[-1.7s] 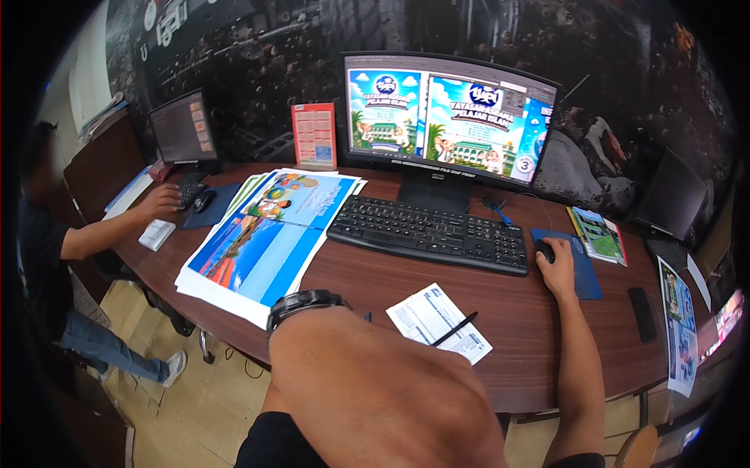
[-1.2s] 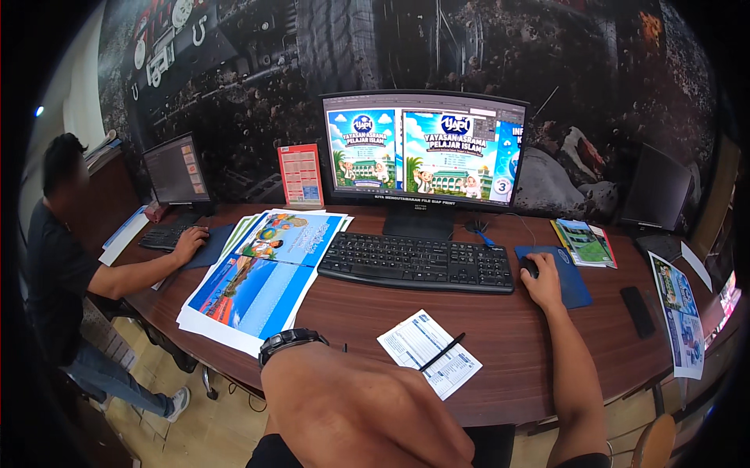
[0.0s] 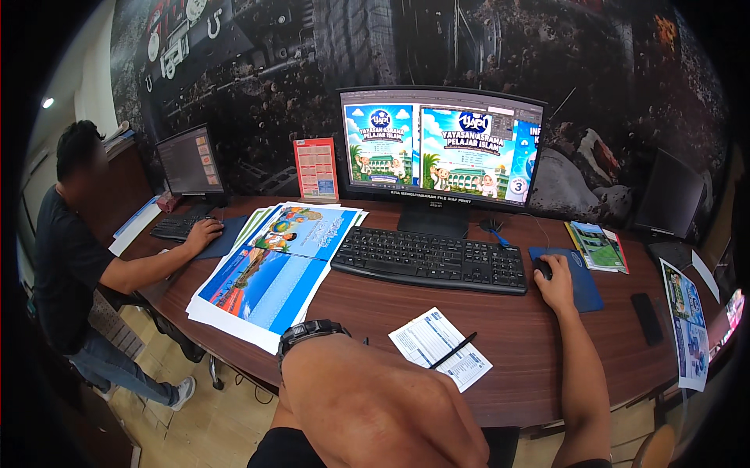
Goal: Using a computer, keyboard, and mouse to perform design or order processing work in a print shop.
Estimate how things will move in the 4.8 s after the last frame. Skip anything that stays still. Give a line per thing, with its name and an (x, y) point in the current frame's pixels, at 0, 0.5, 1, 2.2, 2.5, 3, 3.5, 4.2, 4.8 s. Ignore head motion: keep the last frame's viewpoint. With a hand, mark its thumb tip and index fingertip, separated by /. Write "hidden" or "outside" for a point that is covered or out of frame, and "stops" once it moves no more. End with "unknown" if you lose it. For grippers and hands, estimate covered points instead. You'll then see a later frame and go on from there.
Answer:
left hand: outside outside/(406, 467) outside outside/(410, 465) outside outside outside outside outside

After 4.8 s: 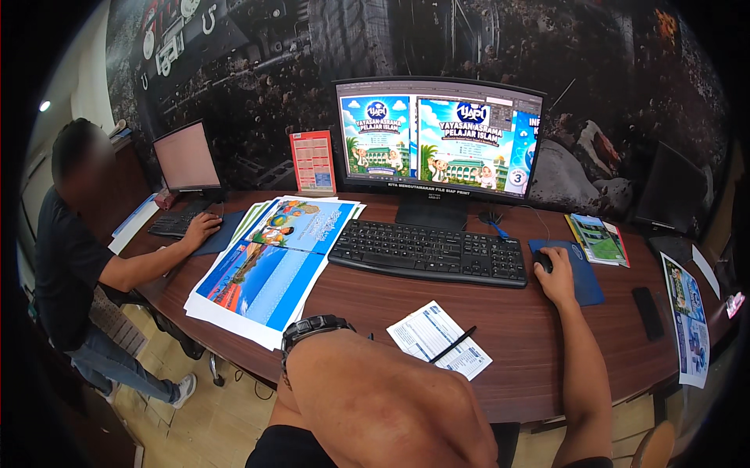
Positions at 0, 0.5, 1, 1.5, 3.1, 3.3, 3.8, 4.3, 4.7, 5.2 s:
left hand: outside outside outside outside outside outside/(430, 453) outside outside/(453, 464) outside/(454, 465) outside

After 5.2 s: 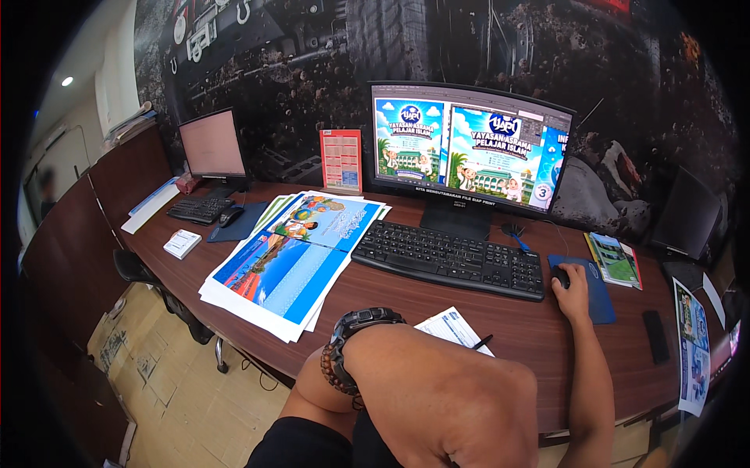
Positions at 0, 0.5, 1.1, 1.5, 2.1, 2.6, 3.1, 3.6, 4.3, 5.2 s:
left hand: outside outside outside outside outside outside outside outside/(430, 456) outside outside

